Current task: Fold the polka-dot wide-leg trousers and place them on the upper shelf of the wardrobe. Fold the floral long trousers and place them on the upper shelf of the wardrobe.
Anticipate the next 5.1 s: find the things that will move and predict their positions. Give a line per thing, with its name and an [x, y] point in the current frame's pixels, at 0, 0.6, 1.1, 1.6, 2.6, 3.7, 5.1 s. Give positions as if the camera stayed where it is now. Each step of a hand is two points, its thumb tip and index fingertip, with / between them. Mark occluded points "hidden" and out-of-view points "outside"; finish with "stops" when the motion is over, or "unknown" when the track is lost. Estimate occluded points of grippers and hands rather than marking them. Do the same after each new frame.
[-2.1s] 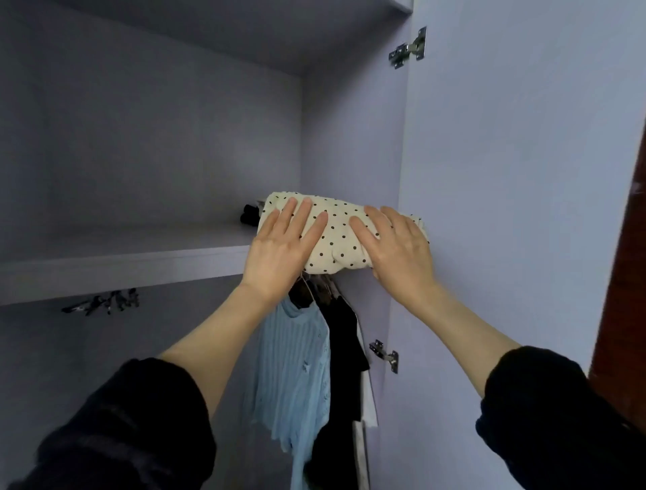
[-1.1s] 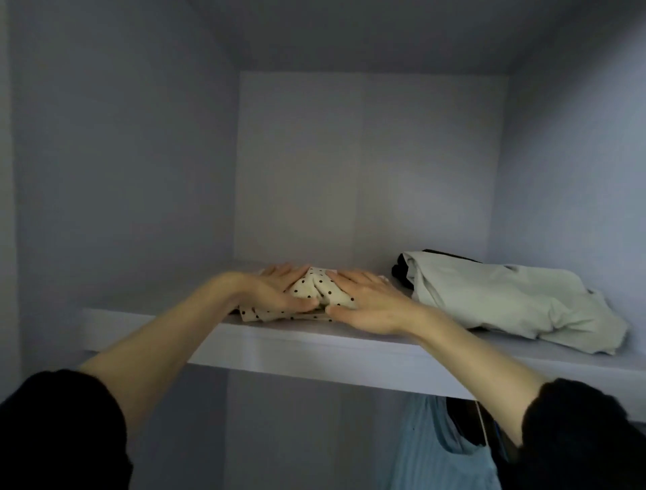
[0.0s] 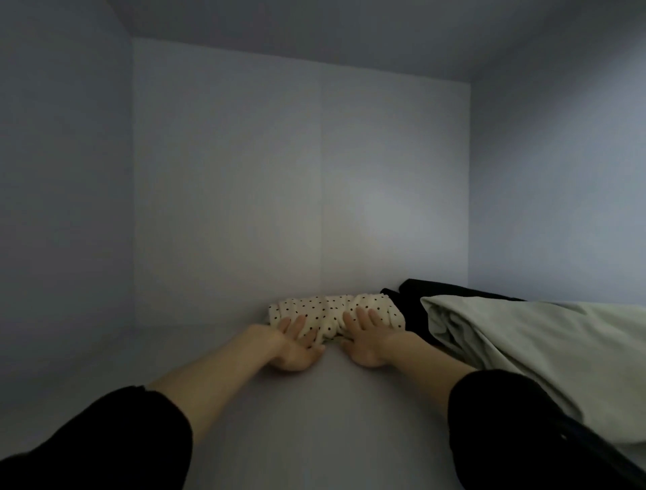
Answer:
left hand: [320, 350]/[311, 331] [301, 324]/[314, 298] unknown
right hand: [340, 338]/[345, 311] [355, 334]/[347, 329] unknown

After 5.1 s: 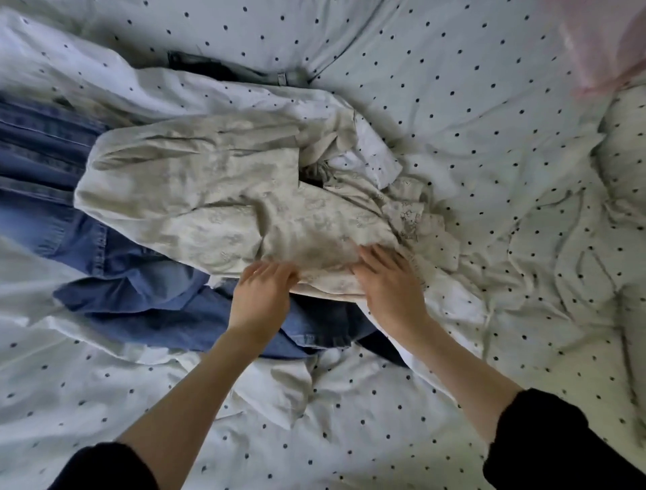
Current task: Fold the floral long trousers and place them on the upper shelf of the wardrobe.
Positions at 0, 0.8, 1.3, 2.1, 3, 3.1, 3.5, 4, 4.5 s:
cream floral long trousers: [247, 207] [250, 271] [241, 274] [364, 319] hidden hidden hidden hidden hidden
left hand: [288, 280]/[289, 279] [374, 325]/[397, 293] [366, 322]/[387, 296] [401, 196]/[388, 159] unknown
right hand: [370, 277]/[354, 267] [408, 335]/[414, 323] [430, 373]/[467, 368] outside/[634, 301] unknown

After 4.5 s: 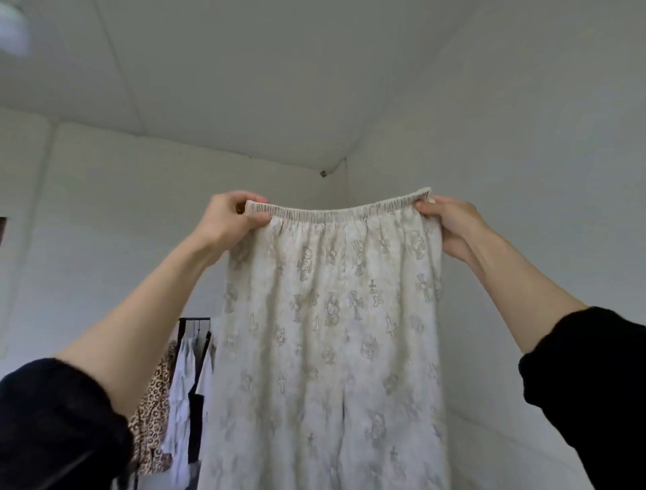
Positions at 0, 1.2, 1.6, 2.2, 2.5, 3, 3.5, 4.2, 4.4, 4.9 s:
cream floral long trousers: [333, 354] outside outside outside outside outside [332, 352] [330, 421] outside outside
left hand: [268, 214]/[266, 204] outside outside outside outside [329, 473]/[328, 471] [354, 203]/[345, 206] [275, 292]/[287, 289] [259, 386]/[280, 375] outside
right hand: [412, 209]/[409, 203] outside outside outside outside [380, 445]/[381, 456] [398, 205]/[392, 212] [362, 257]/[365, 269] [352, 352]/[353, 363] outside

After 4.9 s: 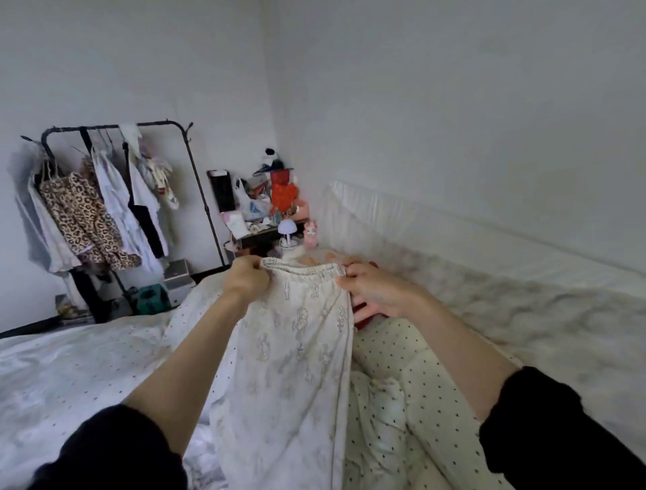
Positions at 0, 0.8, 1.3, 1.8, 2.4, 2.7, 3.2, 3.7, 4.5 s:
cream floral long trousers: [291, 379] [442, 375] [434, 388] [404, 402] [397, 439] [398, 436] [396, 433] [393, 453] [388, 452]
left hand: [258, 274]/[274, 270] [436, 315]/[442, 313] [448, 349]/[446, 346] [443, 421]/[436, 402] outside outside outside outside outside
right hand: [333, 279]/[325, 276] [483, 332]/[478, 333] [459, 356]/[455, 350] [444, 396]/[438, 382] outside outside/[400, 475] outside/[345, 485] outside outside

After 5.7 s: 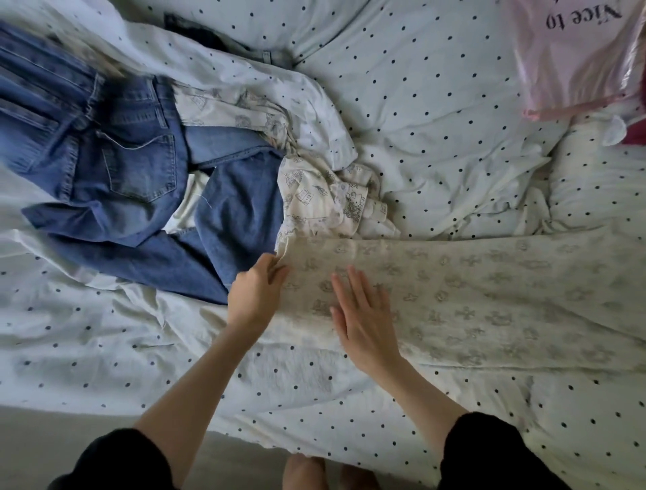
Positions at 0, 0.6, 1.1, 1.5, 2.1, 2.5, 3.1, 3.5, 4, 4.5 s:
cream floral long trousers: [474, 300] [477, 303] [556, 304] [541, 305] [562, 306] outside [626, 304] [628, 305] [555, 302] [589, 298]
left hand: [287, 263]/[275, 275] [287, 301]/[287, 289] [451, 301]/[445, 281] [370, 286]/[360, 286] [387, 287]/[373, 289] [552, 285]/[534, 269] [462, 294]/[465, 306] [473, 296]/[468, 304] [407, 279]/[399, 282] [577, 295]/[557, 273]
right hand: [331, 304]/[334, 271] [336, 321]/[336, 285] [482, 286]/[454, 287] [435, 308]/[446, 294] [434, 324]/[427, 300] [567, 290]/[534, 287] [546, 314]/[551, 327] [547, 339]/[539, 343] [472, 310]/[475, 278] [577, 295]/[555, 297]

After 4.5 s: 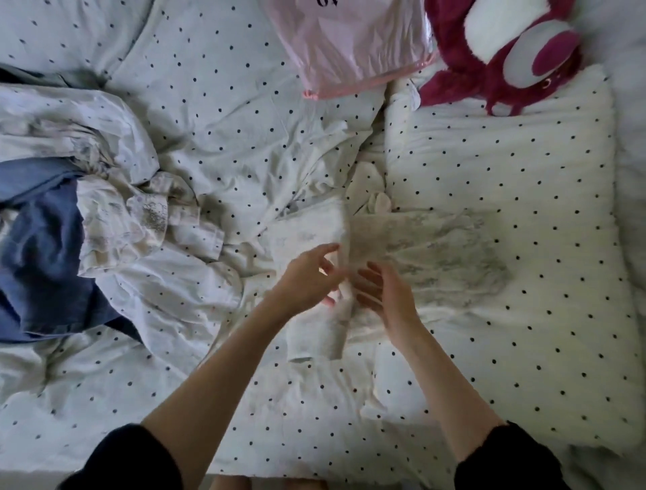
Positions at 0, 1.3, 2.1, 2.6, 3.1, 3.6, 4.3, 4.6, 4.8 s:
cream floral long trousers: [373, 265] [374, 258] [371, 256] [368, 239] [321, 305] [290, 231] [288, 279] [76, 286] outside
left hand: [345, 266]/[339, 246] [405, 256]/[405, 232] [360, 298]/[357, 233] [348, 256]/[357, 236] [295, 303]/[289, 288] [251, 271]/[260, 258] [247, 320]/[270, 283] [13, 349]/[41, 275] outside
right hand: [372, 264]/[355, 269] [437, 263]/[409, 269] [374, 299]/[380, 229] [397, 256]/[396, 241] [337, 295]/[341, 272] [317, 234]/[321, 245] [318, 278]/[319, 279] [122, 269]/[133, 253] outside

